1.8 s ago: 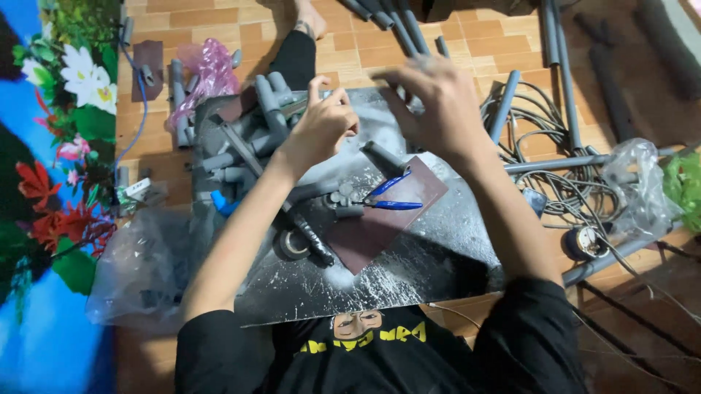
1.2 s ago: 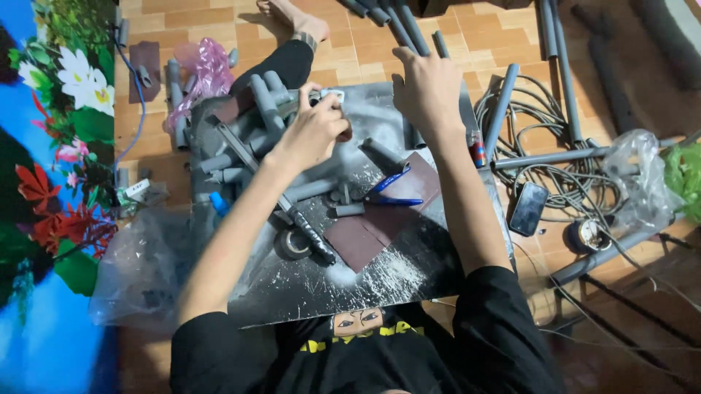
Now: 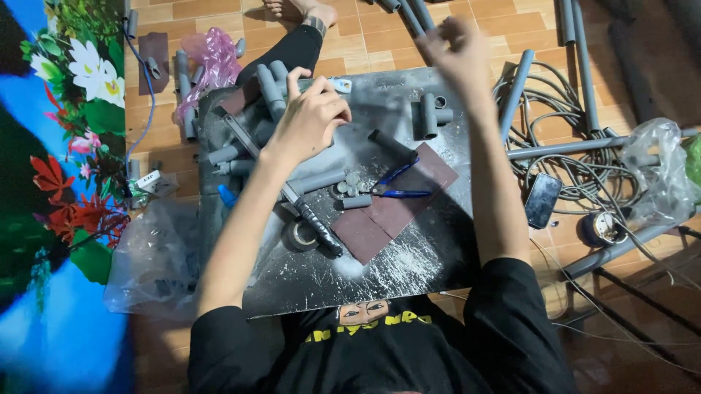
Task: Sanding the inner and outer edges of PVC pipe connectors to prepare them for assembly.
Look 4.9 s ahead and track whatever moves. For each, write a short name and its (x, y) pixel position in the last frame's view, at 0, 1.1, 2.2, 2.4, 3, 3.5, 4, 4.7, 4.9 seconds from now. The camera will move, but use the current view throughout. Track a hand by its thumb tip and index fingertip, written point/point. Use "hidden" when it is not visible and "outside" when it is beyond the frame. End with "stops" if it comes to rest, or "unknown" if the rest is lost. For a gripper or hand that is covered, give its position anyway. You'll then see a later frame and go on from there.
gray PVC pipe section: (392, 147) (392, 147) (392, 147) (392, 147) (389, 143) (401, 130) stops
left hand: (341, 117)/(345, 120) (349, 127)/(350, 129) (353, 133)/(358, 136) (355, 131)/(358, 134) (365, 119)/(362, 121) (376, 114)/(376, 113) (381, 112)/(380, 111) stops
right hand: (422, 41)/(432, 31) (558, 44)/(537, 46) (540, 50)/(520, 52) (594, 48)/(550, 25) (395, 153)/(394, 136) (396, 136)/(401, 122) stops

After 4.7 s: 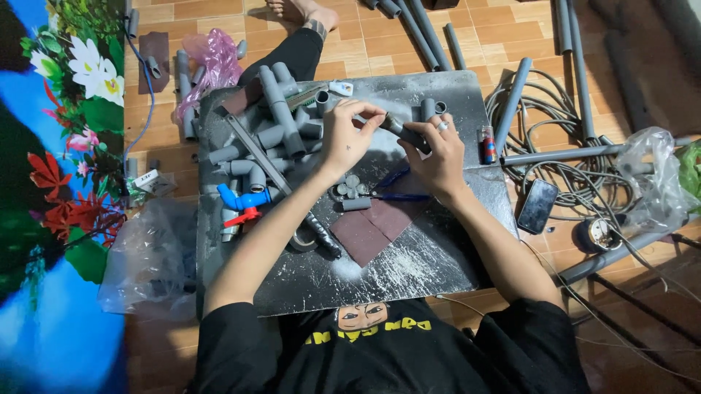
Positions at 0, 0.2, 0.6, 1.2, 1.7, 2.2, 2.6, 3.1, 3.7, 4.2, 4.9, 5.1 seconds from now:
gray PVC pipe section: (405, 132) (405, 134) (402, 136) (388, 129) (387, 139) stops
left hand: (383, 115)/(383, 115) (383, 117)/(383, 116) (378, 119)/(383, 118) (363, 118)/(373, 118) (366, 116)/(363, 116) (359, 100)/(370, 92) (372, 90)/(365, 95) (361, 102)/(369, 78) (367, 94)/(355, 106) (366, 96)/(368, 94) (376, 101)/(374, 67) (374, 106)/(387, 84)
right hand: (398, 135)/(404, 124) (398, 136)/(405, 125) (396, 139)/(402, 128) (389, 135)/(393, 124) (386, 144)/(391, 127) (393, 122)/(395, 105) (404, 97)/(403, 71) (416, 94)/(413, 66) (384, 105)/(383, 96) (381, 107)/(381, 97) (402, 112)/(394, 49) (404, 110)/(391, 60)

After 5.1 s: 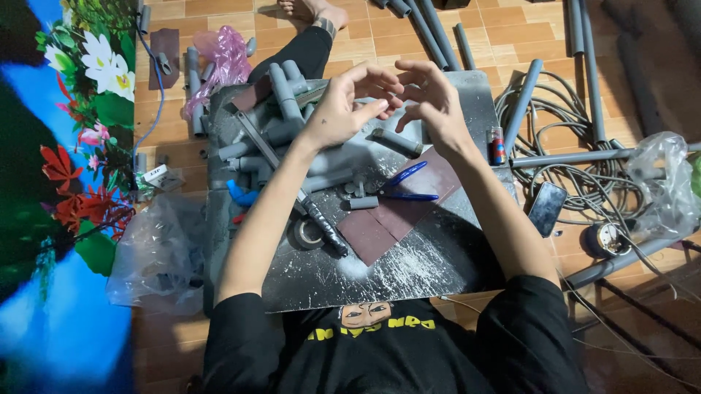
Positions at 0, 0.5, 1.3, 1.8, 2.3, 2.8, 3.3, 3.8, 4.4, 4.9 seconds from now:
gray PVC pipe section: (396, 142) (396, 142) (393, 138) (398, 131) (401, 128) (405, 120) (407, 113) (406, 113) (398, 115) (408, 111)
left hand: (383, 107)/(395, 85) (364, 105)/(398, 85) (351, 113)/(375, 109) (367, 127)/(367, 114) (359, 132)/(357, 121) (369, 136)/(372, 115) (364, 92)/(374, 113) (364, 87)/(383, 111) (360, 90)/(384, 106) (361, 92)/(379, 102)
right hand: (411, 111)/(399, 62) (412, 107)/(403, 66) (390, 150)/(401, 133) (395, 140)/(399, 124) (403, 138)/(399, 119) (409, 132)/(402, 113) (410, 126)/(406, 106) (408, 125)/(405, 105) (402, 126)/(398, 106) (411, 120)/(408, 101)

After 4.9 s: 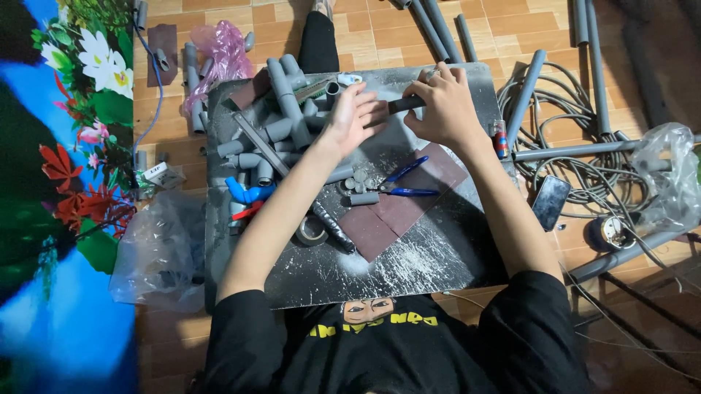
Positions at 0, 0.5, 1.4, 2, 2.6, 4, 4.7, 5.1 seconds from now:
gray PVC pipe section: (407, 103) (409, 102) (408, 102) (406, 107) (400, 107) (412, 115) (433, 110) (430, 128)
left hand: (360, 84)/(379, 94) (361, 86)/(369, 92) (365, 89)/(374, 91) (368, 94)/(376, 95) (370, 96)/(378, 100) (367, 94)/(376, 96) (384, 114)/(398, 99) (389, 116)/(395, 102)
right hand: (411, 112)/(407, 92) (411, 111)/(409, 91) (410, 110)/(406, 89) (408, 114)/(404, 94) (410, 106)/(406, 96) (423, 110)/(417, 104) (442, 115)/(435, 102) (435, 136)/(428, 120)

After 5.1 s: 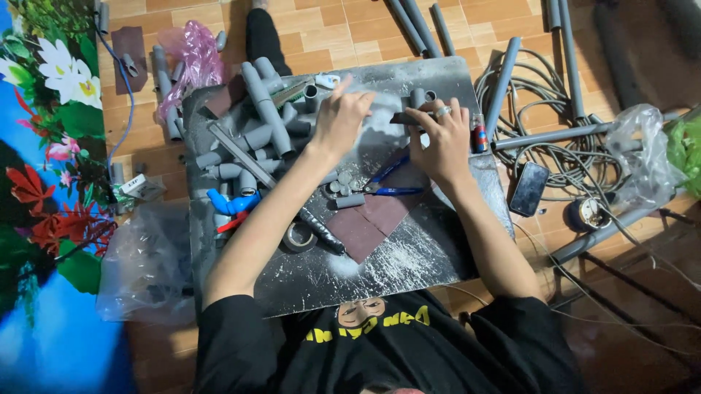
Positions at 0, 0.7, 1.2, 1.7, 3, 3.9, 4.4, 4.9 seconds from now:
gray PVC pipe section: (410, 118) (404, 121) (390, 130) (397, 132) (394, 133) (392, 134) (389, 138) (382, 138)
left hand: (368, 107)/(373, 92) (360, 114)/(362, 114) (339, 145)/(344, 139) (332, 169)/(348, 160) (349, 182)/(341, 174) (340, 175)/(346, 169) (350, 182)/(341, 174) (342, 179)/(336, 175)
right hand: (415, 126)/(407, 111) (410, 127)/(399, 113) (393, 138)/(388, 128) (396, 136)/(387, 129) (396, 137)/(380, 110) (392, 141)/(380, 111) (386, 141)/(385, 105) (381, 143)/(375, 132)

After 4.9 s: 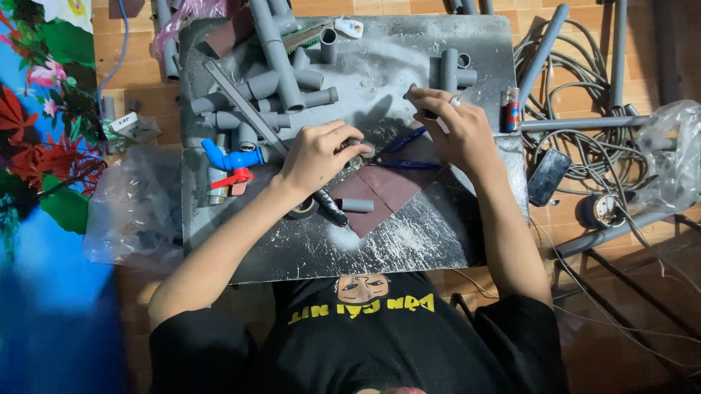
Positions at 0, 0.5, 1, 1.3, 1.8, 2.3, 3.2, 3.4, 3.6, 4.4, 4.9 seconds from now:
gray PVC pipe section: (422, 105) (412, 121) (406, 128) (398, 133) (398, 128) (398, 132) (406, 138) (408, 133) (413, 126) (388, 142) (386, 144)
cluster of round gray PVC discs: (363, 153) (358, 151) (367, 143) (368, 143) (367, 142) (367, 142) (369, 142) (368, 138) (366, 127) (355, 120) (356, 123)
left hand: (366, 146)/(360, 140) (352, 147)/(358, 136) (351, 140)/(364, 127) (352, 139)/(360, 129) (355, 141)/(359, 130) (354, 140)/(360, 131) (359, 140)/(359, 130) (361, 139)/(360, 132) (363, 133)/(358, 130) (361, 135)/(349, 140) (360, 138)/(353, 144)
right hand: (418, 111)/(415, 97) (400, 129)/(403, 112) (398, 134)/(407, 122) (392, 139)/(399, 136) (394, 133)/(404, 123) (395, 137)/(404, 127) (395, 142)/(407, 127) (397, 135)/(410, 124) (401, 128)/(417, 120) (389, 151)/(378, 106) (381, 153)/(369, 108)

